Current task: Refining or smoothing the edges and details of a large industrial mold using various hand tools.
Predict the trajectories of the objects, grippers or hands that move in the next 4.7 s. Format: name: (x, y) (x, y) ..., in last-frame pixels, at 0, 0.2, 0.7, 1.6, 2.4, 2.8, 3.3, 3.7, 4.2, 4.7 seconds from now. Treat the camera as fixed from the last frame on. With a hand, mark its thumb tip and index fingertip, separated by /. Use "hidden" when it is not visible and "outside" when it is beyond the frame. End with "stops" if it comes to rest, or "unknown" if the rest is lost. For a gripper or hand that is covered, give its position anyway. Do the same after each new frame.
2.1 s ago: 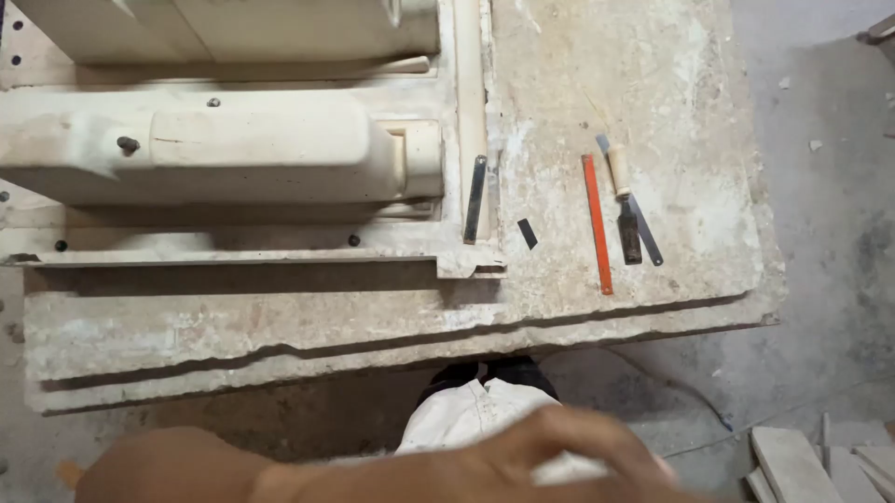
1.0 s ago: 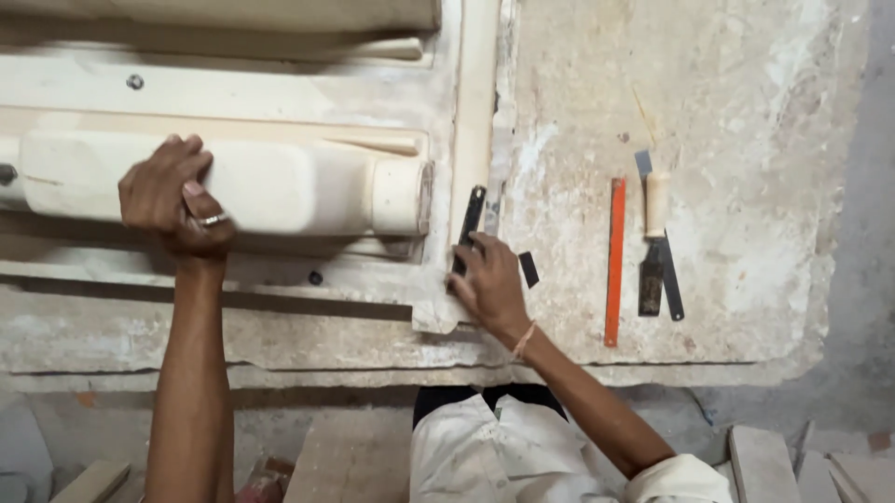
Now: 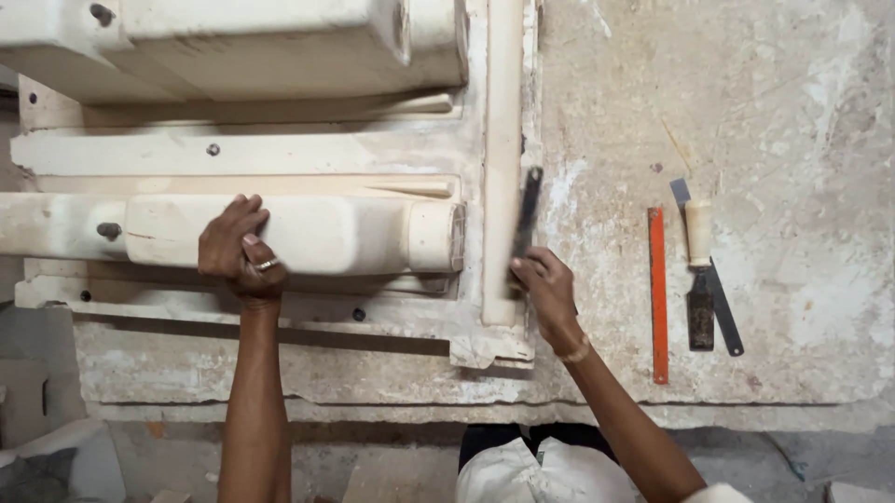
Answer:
black hacksaw blade scraper: (526, 228) (494, 205) (462, 172) (523, 187) (516, 225) (520, 200) (520, 220) (490, 263) (509, 225) (525, 222)
left hand: (254, 231)/(269, 210) (344, 231)/(341, 207) (414, 220)/(426, 206) (412, 219)/(425, 207) stops
right hand: (517, 260)/(515, 254) (489, 246)/(490, 237) (467, 230)/(465, 217) (492, 219)/(498, 216) (470, 237)/(480, 238) (476, 221)/(478, 221) (476, 245)/(475, 245) (472, 274)/(470, 279) (494, 290)/(500, 266) (505, 297)/(514, 271)

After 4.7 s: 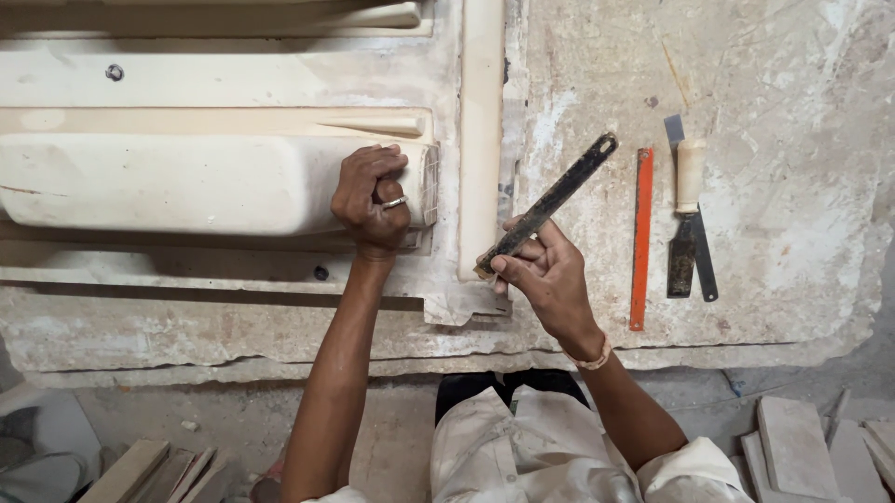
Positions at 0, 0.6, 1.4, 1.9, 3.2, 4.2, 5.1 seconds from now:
black hacksaw blade scraper: (547, 205) (566, 215) (466, 139) (432, 123) (429, 176) (428, 152) (428, 220)
left hand: (385, 171)/(399, 159) (386, 170)/(398, 159) (387, 167)/(397, 157) (389, 164)/(398, 156) (388, 169)/(399, 163) (383, 181)/(396, 172) (383, 190)/(392, 185)
right hand: (497, 259)/(506, 225) (552, 222)/(536, 214) (448, 185)/(468, 153) (440, 177)/(440, 164) (443, 203)/(442, 199) (439, 196)/(439, 176) (444, 211)/(434, 204)

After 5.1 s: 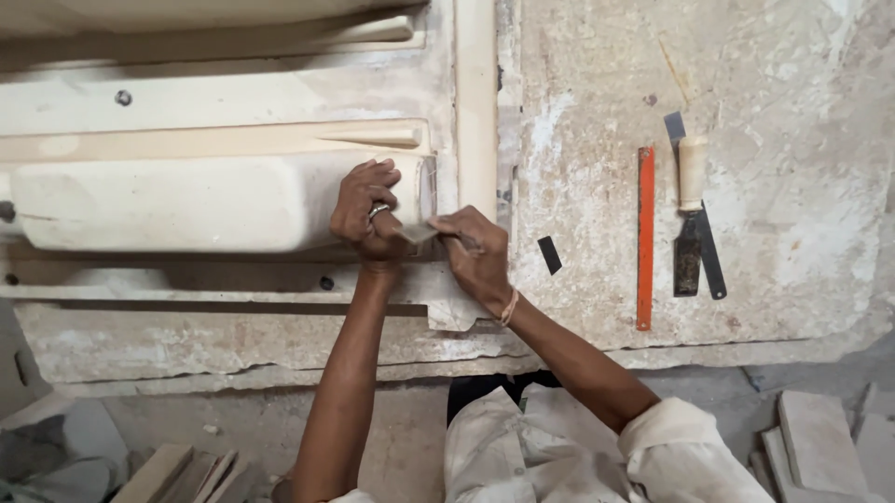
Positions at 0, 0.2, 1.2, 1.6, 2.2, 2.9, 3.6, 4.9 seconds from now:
black hacksaw blade scraper: (427, 233) (423, 235) (450, 152) (439, 192) (451, 165) (441, 177) (448, 129) (429, 175)
right hand: (442, 224)/(433, 218) (444, 222)/(435, 220) (444, 204)/(443, 203) (439, 230)/(442, 221) (440, 219)/(441, 212) (438, 221)/(440, 212) (444, 174)/(443, 169) (445, 203)/(444, 202)

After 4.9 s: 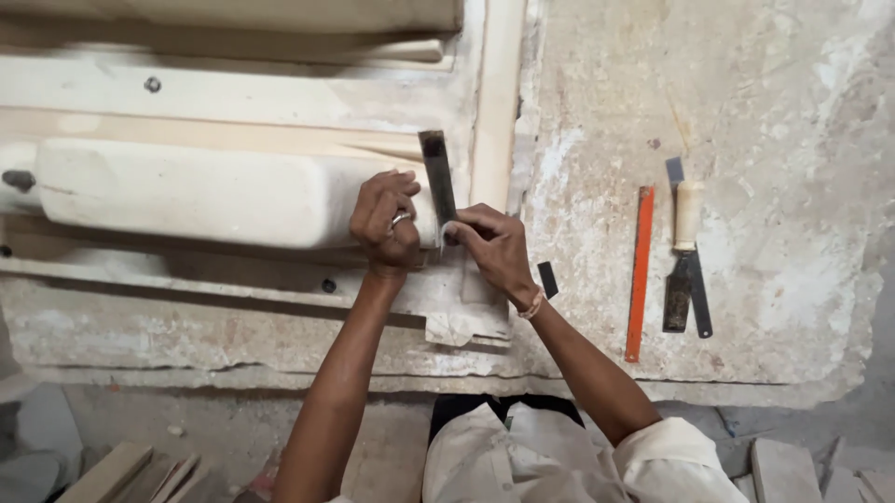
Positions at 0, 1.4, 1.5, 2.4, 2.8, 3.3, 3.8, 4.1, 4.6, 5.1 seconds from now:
black hacksaw blade scraper: (439, 186) (456, 152) (453, 167) (453, 169) (456, 180) (455, 177) (455, 180) (448, 197) (448, 193) (444, 163)
left hand: (400, 212)/(411, 196) (402, 214)/(409, 210) (399, 213)/(407, 209) stops
right hand: (453, 214)/(451, 213) (455, 197)/(455, 188) (454, 211)/(455, 203) (453, 212)/(454, 210) (452, 216)/(453, 215) (450, 213)/(450, 214) (450, 217)/(446, 219) (448, 230)/(448, 233) (448, 215)/(448, 228) (452, 194)/(446, 203)

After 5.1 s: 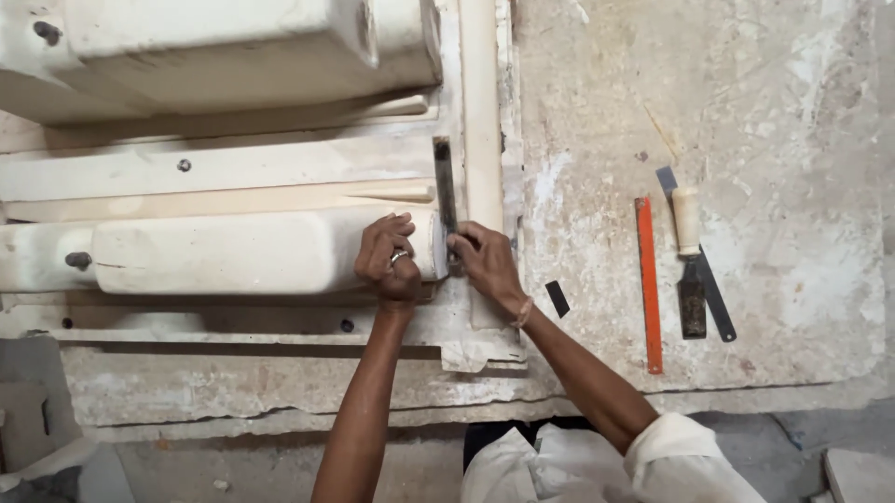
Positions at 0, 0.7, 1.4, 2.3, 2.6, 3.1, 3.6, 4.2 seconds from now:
black hacksaw blade scraper: (446, 200) (451, 181) (449, 169) (470, 191) (454, 192) (453, 186) (461, 195) (461, 187)
right hand: (455, 227)/(451, 235) (452, 220)/(449, 220) (450, 206)/(447, 207) (460, 233)/(457, 238) (455, 225)/(455, 234) (457, 211)/(461, 217) (458, 231)/(464, 239) (455, 233)/(456, 242)

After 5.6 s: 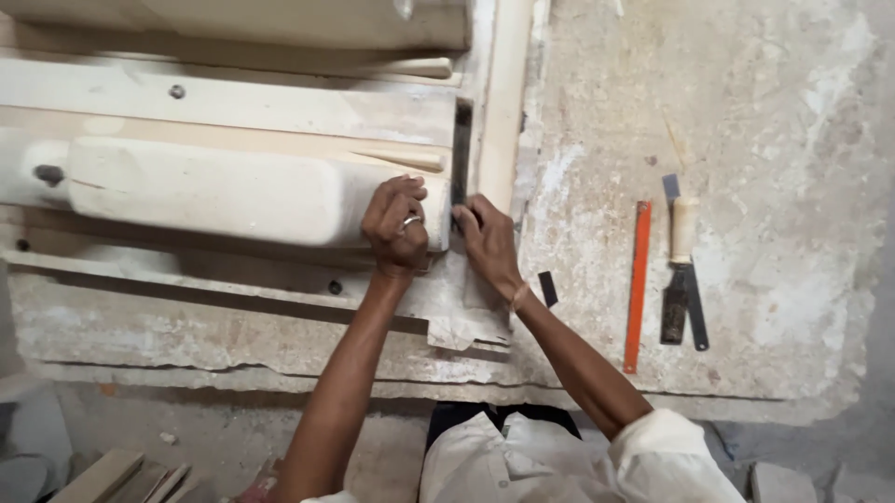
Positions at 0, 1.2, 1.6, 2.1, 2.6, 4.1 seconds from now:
black hacksaw blade scraper: (461, 165) (447, 211) (452, 203) (443, 247) (442, 270) (455, 236)
right hand: (458, 208)/(461, 224) (453, 238)/(446, 250) (461, 234)/(456, 238) (459, 237)/(454, 225) (459, 239)/(455, 232) (473, 216)/(464, 205)

